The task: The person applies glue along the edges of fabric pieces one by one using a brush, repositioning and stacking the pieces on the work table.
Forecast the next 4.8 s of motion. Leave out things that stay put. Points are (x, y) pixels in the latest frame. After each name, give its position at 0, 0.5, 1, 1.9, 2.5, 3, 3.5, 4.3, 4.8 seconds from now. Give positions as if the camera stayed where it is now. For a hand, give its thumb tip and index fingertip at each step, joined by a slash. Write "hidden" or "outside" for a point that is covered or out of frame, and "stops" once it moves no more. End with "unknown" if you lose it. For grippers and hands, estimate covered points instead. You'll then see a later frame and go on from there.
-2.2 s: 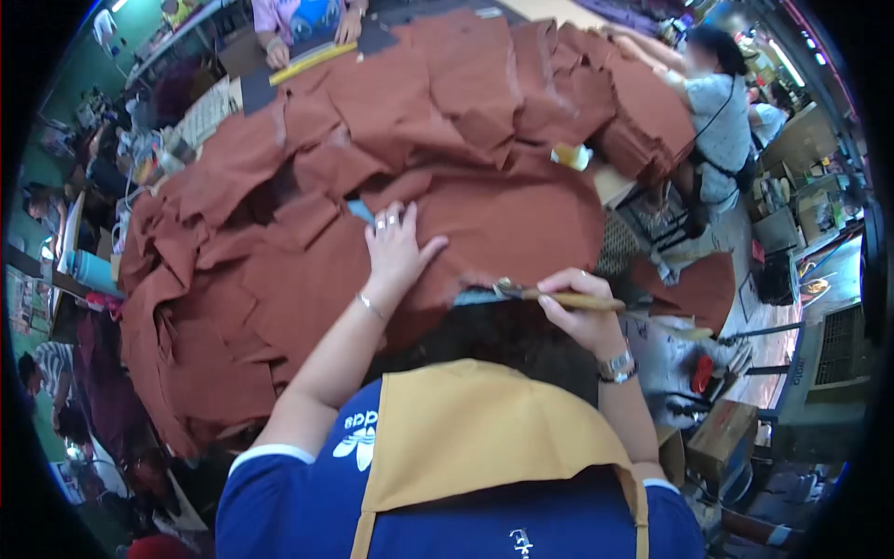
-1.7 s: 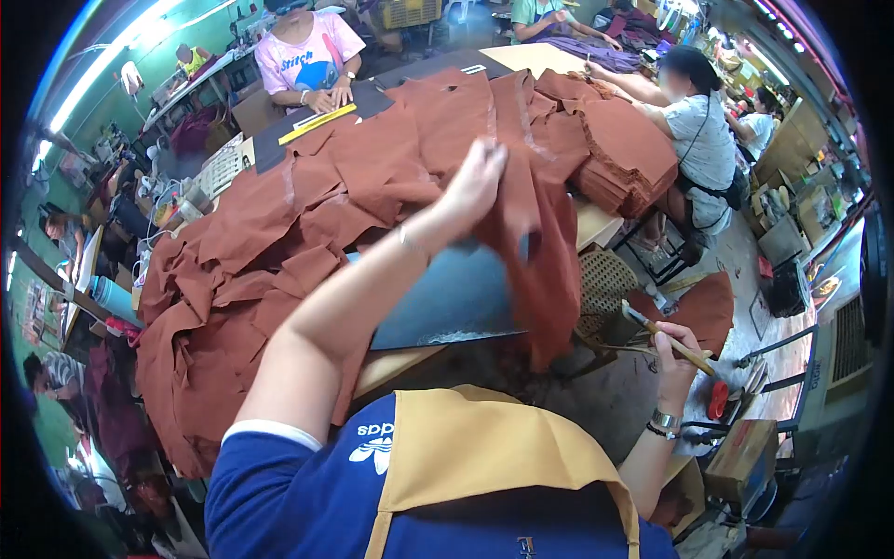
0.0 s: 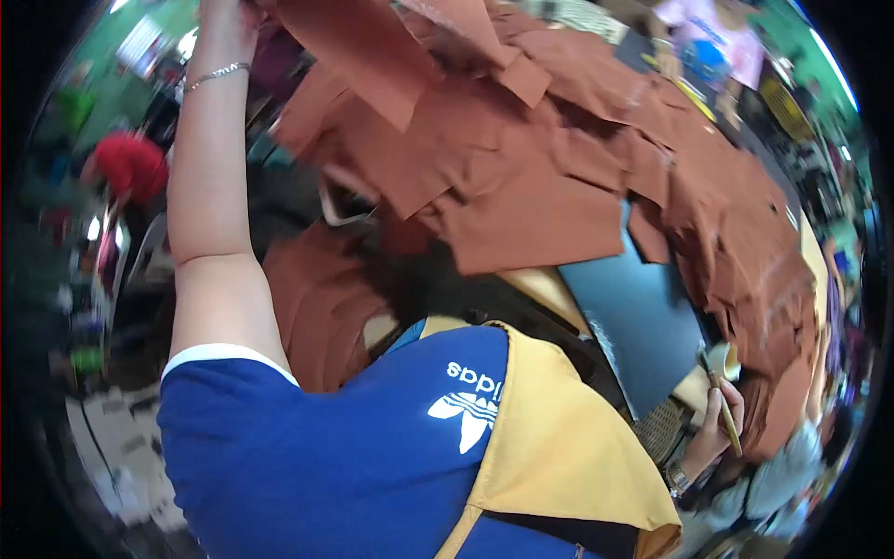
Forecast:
wooden-handled glue brush: hidden (687, 270) (654, 253) (693, 342) (695, 466) (707, 448) (713, 403) (647, 509) (714, 400)
rust-brown fabric piece: hidden (176, 284) (229, 284) (334, 313) hidden hidden hidden hidden hidden
rust-brown fabric piece: hidden hidden hidden (374, 108) (629, 160) (641, 296) (624, 308) (635, 328) (628, 335)

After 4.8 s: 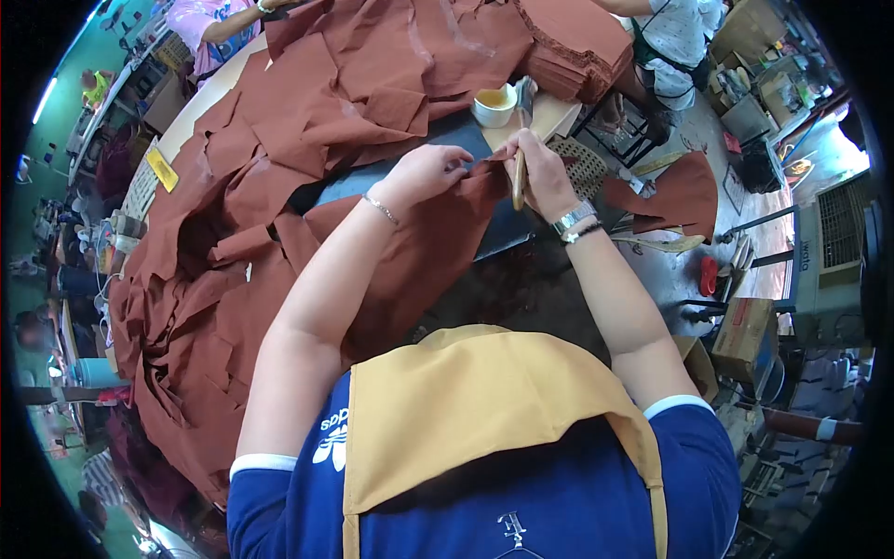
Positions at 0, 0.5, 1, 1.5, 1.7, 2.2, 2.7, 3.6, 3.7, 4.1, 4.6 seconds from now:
wooden-handled glue brush: (522, 144) (585, 153) (730, 239) (572, 218) (552, 159) (522, 85) (529, 78) (563, 253) (577, 247) (576, 239) (555, 248)
rust-brown fabric piece: (419, 252) (490, 261) (620, 238) (446, 279) (440, 233) (423, 223) (435, 222) (435, 222) (435, 222) (448, 221) (448, 210)
left hand: (462, 176)/(464, 160) (515, 248)/(525, 239) (523, 265)/(531, 260) (339, 274)/(331, 275) (401, 215)/(379, 179) (411, 245)/(392, 197) unknown
right hand: (509, 159)/(513, 150) (574, 170)/(574, 164) (698, 241)/(710, 244) (548, 236)/(561, 224) (532, 174)/(546, 167) (511, 94)/(515, 88) (515, 86)/(517, 78) (560, 257)/(563, 249) (570, 251)/(574, 243) (560, 243)/(561, 236) (552, 252)/(553, 243)

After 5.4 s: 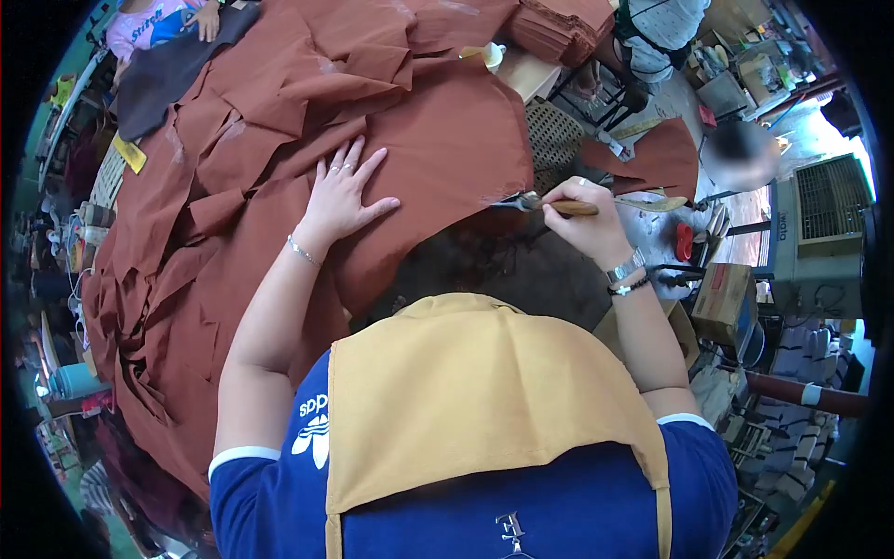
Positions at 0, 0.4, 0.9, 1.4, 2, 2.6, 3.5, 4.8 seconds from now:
wooden-handled glue brush: (550, 205) (515, 221) (459, 243) (468, 244) (412, 244) (487, 201) (443, 13) (545, 92)
rust-brown fabric piece: (426, 165) (422, 164) (422, 164) (411, 168) (413, 170) (406, 169) (252, 409) hidden
right hand: (538, 208)/(539, 199) (504, 225)/(506, 217) (460, 249)/(460, 240) (453, 250)/(450, 242) (414, 252)/(408, 242) (479, 211)/(474, 204) (462, 29)/(444, 20) (529, 92)/(516, 86)

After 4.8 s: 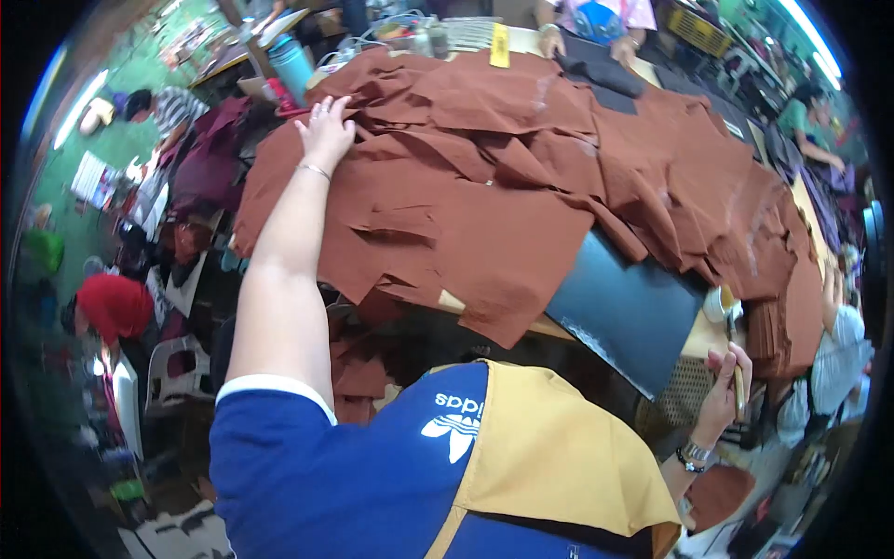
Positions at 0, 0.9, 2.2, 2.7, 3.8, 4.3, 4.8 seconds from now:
wooden-handled glue brush: (736, 366) (728, 383) (769, 400) (727, 405) (643, 297) (618, 300) (616, 307)
rust-brown fabric piece: (496, 252) (519, 251) (570, 269) (642, 327) (665, 329) stops
left hand: (346, 123)/(344, 100) (543, 184)/(538, 171) (380, 8)/outside (601, 327)/(626, 287) (613, 315)/(612, 309) (610, 327)/(611, 318) (607, 329)/(610, 319)
right hand: (731, 357)/(730, 345) (710, 370)/(719, 370) (712, 408)/(755, 421) (717, 392)/(727, 395) (631, 316)/(645, 285) (628, 400)/(639, 384) (591, 486)/(582, 486)

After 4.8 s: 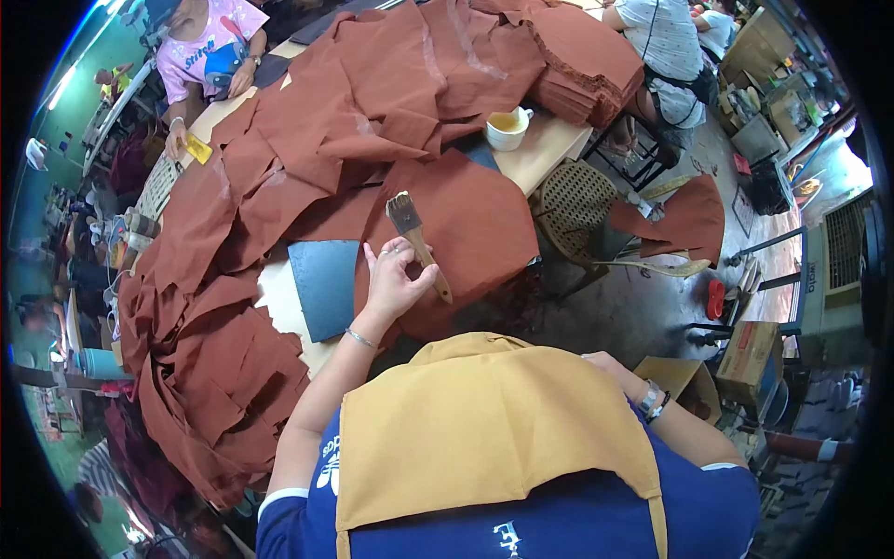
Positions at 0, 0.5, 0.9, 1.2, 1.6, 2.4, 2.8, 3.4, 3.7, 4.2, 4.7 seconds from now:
wooden-handled glue brush: (420, 249) (422, 249) (424, 247) (436, 245) (537, 94) (588, 158) (592, 261) (555, 271) (561, 266) (576, 271) (560, 269)
left hand: (433, 271)/(428, 261) (436, 272)/(426, 263) (435, 272)/(425, 262) (434, 265)/(432, 259) (446, 286)/(429, 235) (447, 281)/(432, 227) (433, 273)/(414, 220) (441, 268)/(426, 214) (449, 253)/(442, 199) (466, 230)/(475, 181) (373, 277)/(351, 255)
right hand: (567, 380)/(564, 383) (535, 355)/(519, 365) (490, 296)/(484, 285) (452, 230)/(439, 221) (517, 108)/(521, 98) (569, 162)/(564, 156) (578, 255)/(575, 248) (547, 272)/(547, 263) (548, 273)/(547, 263) (562, 272)/(561, 265) (546, 270)/(545, 260)

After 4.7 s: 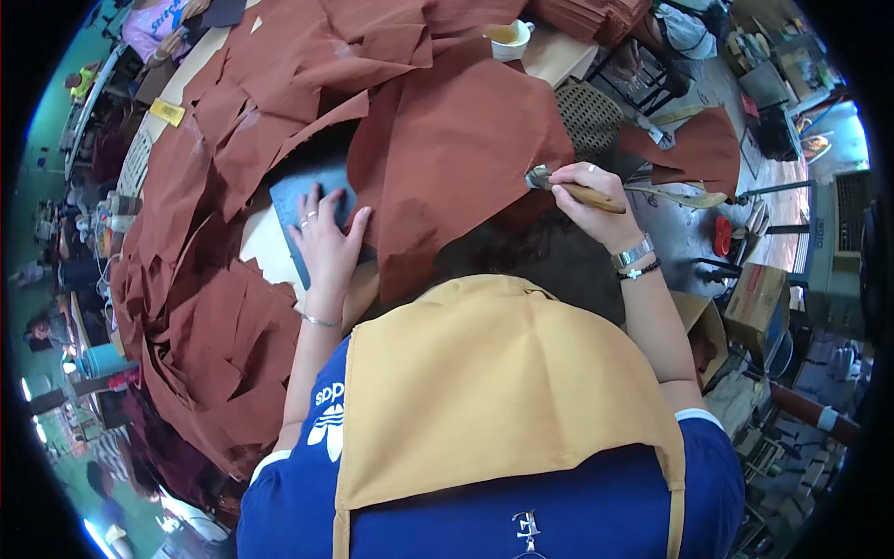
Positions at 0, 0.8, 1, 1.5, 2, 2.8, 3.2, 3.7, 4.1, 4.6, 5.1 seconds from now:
wooden-handled glue brush: (576, 190) (625, 184) (559, 192) (577, 213) (516, 225) (432, 242) (421, 252) (573, 48) (515, 21) (535, 40) (503, 202)
rust-brown fabric piece: (461, 154) (435, 160) (437, 159) (429, 159) (429, 159) (447, 154) (465, 144) stops
left hand: (364, 209)/(339, 188) (409, 204)/(383, 154) (408, 194)/(388, 143) (404, 188)/(388, 137) (406, 190)/(383, 140) (409, 185)/(388, 135) (413, 182)/(395, 127) (414, 177)/(398, 123) (413, 177)/(397, 123) (412, 176)/(397, 123) (419, 173)/(406, 123)
right hand: (560, 191)/(558, 180) (607, 181)/(606, 174) (553, 192)/(551, 181) (562, 214)/(560, 205) (493, 222)/(490, 210) (425, 245)/(418, 236) (417, 258)/(409, 249) (538, 57)/(538, 47) (502, 32)/(508, 26) (533, 45)/(535, 40) (484, 207)/(480, 194)

